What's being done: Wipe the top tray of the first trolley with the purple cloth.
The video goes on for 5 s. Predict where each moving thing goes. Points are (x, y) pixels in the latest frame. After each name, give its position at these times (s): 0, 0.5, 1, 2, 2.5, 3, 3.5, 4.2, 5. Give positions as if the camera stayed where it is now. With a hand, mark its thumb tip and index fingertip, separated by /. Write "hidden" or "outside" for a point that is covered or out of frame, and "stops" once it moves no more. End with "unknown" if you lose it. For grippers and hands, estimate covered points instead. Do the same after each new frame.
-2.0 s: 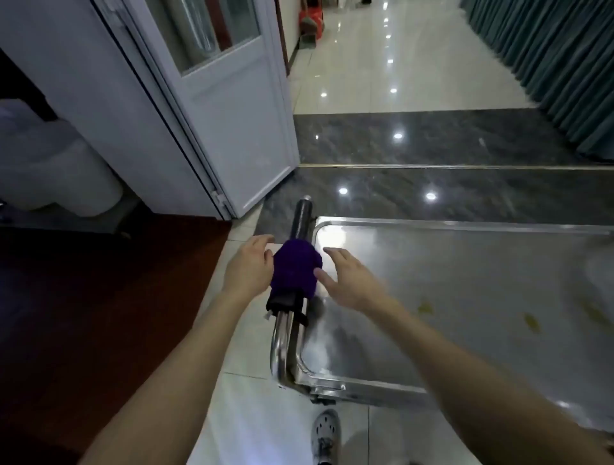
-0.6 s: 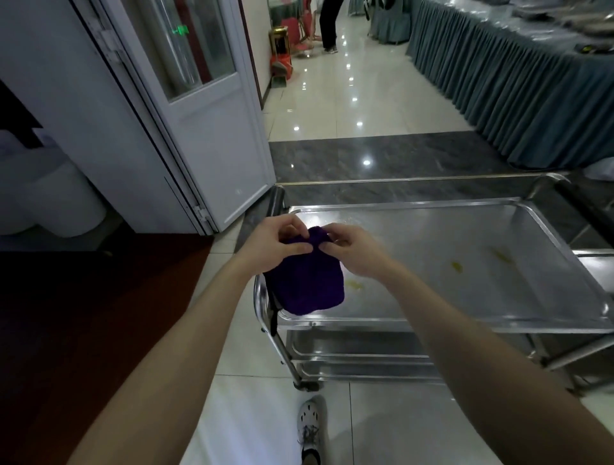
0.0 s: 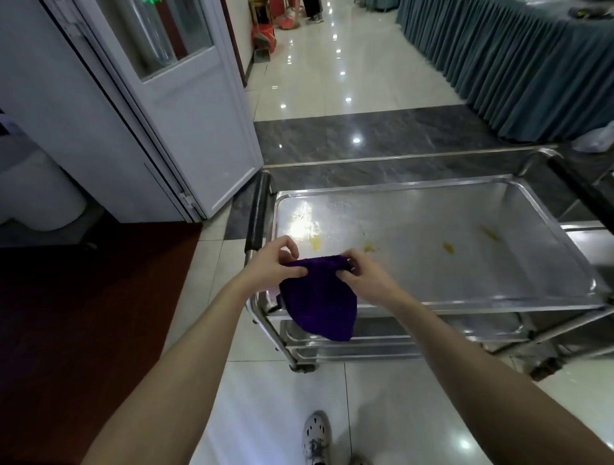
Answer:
purple cloth: (319, 295) (316, 292) (322, 293) (297, 262) (351, 287) (358, 209) (299, 290) (361, 212) (310, 289)
left hand: (306, 271)/(296, 259) (279, 246)/(277, 231) (269, 211)/(261, 191) (270, 206)/(259, 188) (266, 217)/(258, 190) stops
right hand: (337, 268)/(334, 261) (310, 304)/(315, 276) (297, 299)/(308, 272) (273, 263)/(281, 241) (331, 287)/(337, 263) (336, 205)/(352, 194) (282, 301)/(275, 277) (338, 207)/(355, 195) (292, 293)/(291, 271)

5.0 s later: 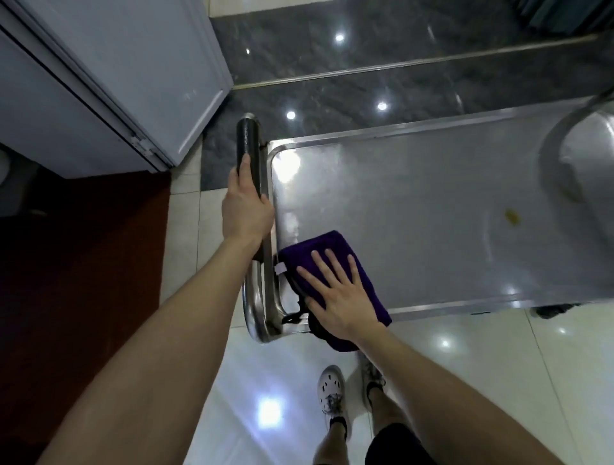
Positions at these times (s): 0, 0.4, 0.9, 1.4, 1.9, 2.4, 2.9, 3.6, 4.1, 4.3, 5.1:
purple cloth: (332, 288) (462, 282) (461, 282) (580, 269) outside (524, 221) (555, 136) (555, 196) (512, 144) (456, 163) (514, 221)
left hand: (263, 195)/(244, 153) (280, 192)/(262, 154) (421, 305)/(399, 243) (495, 300)/(448, 233) (521, 295)/(473, 220) (510, 292)/(451, 220) (511, 286)/(455, 215) (512, 288)/(452, 217) (508, 283)/(451, 213) (506, 284)/(451, 213) (518, 292)/(455, 218)
right hand: (309, 297)/(304, 266) (436, 282)/(447, 250) (433, 285)/(442, 251) (549, 275)/(556, 240) outside (503, 243)/(486, 211) (529, 129)/(545, 113) (529, 206)/(520, 178) (481, 142)/(489, 119) (432, 174)/(426, 149) (489, 231)/(483, 201)

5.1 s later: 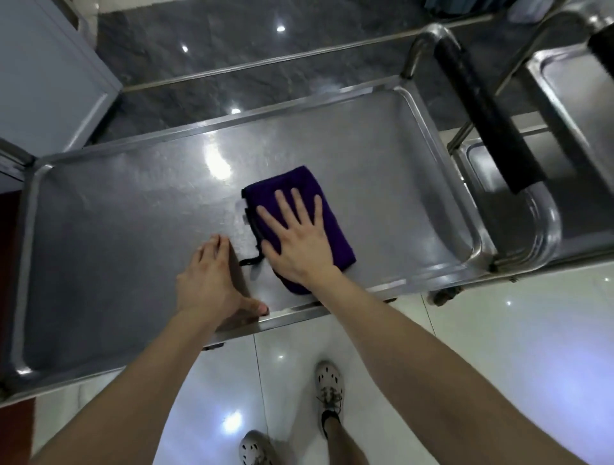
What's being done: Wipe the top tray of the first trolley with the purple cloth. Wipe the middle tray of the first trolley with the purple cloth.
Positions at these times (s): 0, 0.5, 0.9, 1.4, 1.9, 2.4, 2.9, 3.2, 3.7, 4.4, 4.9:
purple cloth: (297, 227) (432, 226) (317, 270) (227, 280) (277, 150) (220, 289) (230, 226) (202, 166) (199, 307) (168, 349) outside
left hand: (277, 311)/(222, 231) (283, 313)/(228, 234) (231, 325)/(212, 240) (164, 315)/(139, 234) (171, 305)/(143, 226) (164, 307)/(136, 228) (164, 312)/(136, 234) (167, 307)/(139, 230) (154, 296)/(143, 247) (134, 341)/(123, 335) outside
right hand: (264, 241)/(264, 207) (400, 221)/(411, 193) (281, 275)/(288, 238) (188, 296)/(191, 258) (246, 145)/(260, 122) (196, 306)/(184, 274) (197, 234)/(200, 201) (164, 176)/(173, 150) (157, 325)/(167, 288) (193, 320)/(185, 312) outside

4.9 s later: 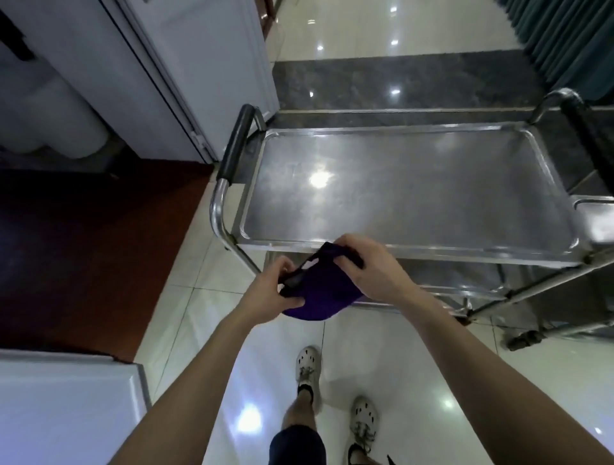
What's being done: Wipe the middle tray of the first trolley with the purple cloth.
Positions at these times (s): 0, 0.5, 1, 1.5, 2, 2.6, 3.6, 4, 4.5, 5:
purple cloth: (321, 285) (316, 310) (314, 299) (313, 273) (303, 275) (297, 226) (375, 254) (291, 244) (348, 263) (371, 265)
left hand: (301, 303)/(293, 277) (288, 310)/(290, 294) (298, 285)/(296, 283) (280, 278)/(275, 278) (259, 255)/(259, 265) (258, 254)/(256, 266) (256, 254)/(255, 261) (256, 253)/(255, 261) (257, 254)/(255, 262) (318, 274)/(317, 268)
right hand: (340, 256)/(332, 253) (346, 292)/(343, 285) (340, 286)/(345, 279) (331, 269)/(338, 262) (285, 283)/(295, 260) (276, 233)/(290, 215) (350, 255)/(369, 237) (273, 252)/(284, 233) (333, 269)/(338, 251) (351, 269)/(365, 250)

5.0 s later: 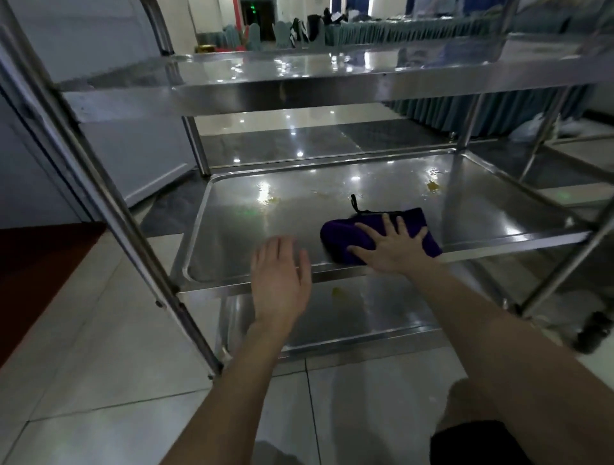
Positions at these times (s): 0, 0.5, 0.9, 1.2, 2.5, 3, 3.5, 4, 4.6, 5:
purple cloth: (380, 236) (386, 235) (502, 223) (497, 222) (514, 206) (434, 215) (412, 208) (396, 234) (461, 198) (396, 234)
left hand: (298, 251)/(292, 245) (323, 236)/(303, 227) (322, 244)/(308, 234) (386, 227)/(370, 220) (405, 224)/(372, 210) (411, 208)/(378, 198) (326, 227)/(303, 222) (318, 223)/(300, 220) (326, 224)/(304, 222) (316, 222)/(298, 219)
right hand: (349, 247)/(360, 222) (368, 245)/(366, 221) (477, 231)/(476, 210) (473, 231)/(469, 208) (495, 208)/(488, 192) (424, 226)/(408, 207) (386, 212)/(389, 194) (386, 247)/(367, 229) (434, 197)/(442, 184) (388, 249)/(369, 231)

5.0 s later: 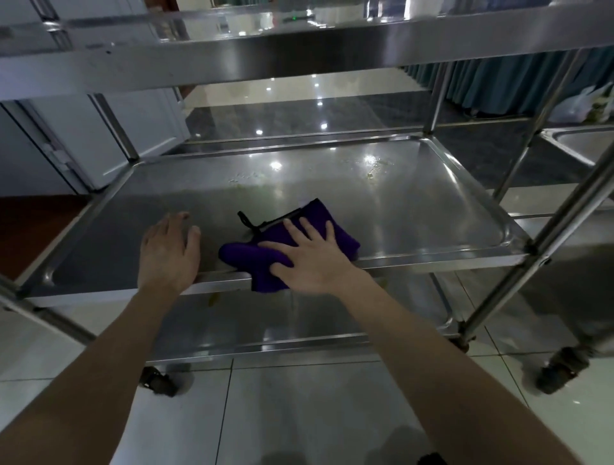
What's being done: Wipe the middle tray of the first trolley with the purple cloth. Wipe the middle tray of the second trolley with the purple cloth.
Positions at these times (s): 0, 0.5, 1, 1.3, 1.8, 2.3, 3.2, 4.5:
purple cloth: (291, 245) (427, 207) (301, 242) (306, 251) (276, 279) hidden outside outside
left hand: (191, 226)/(186, 219) (205, 228)/(195, 219) (199, 224)/(194, 215) (197, 220)/(191, 217) (205, 268)/(218, 276) unknown
right hand: (271, 264)/(262, 239) (387, 205)/(405, 188) (274, 262)/(272, 236) (294, 274)/(283, 251) (286, 279)/(293, 246) unknown

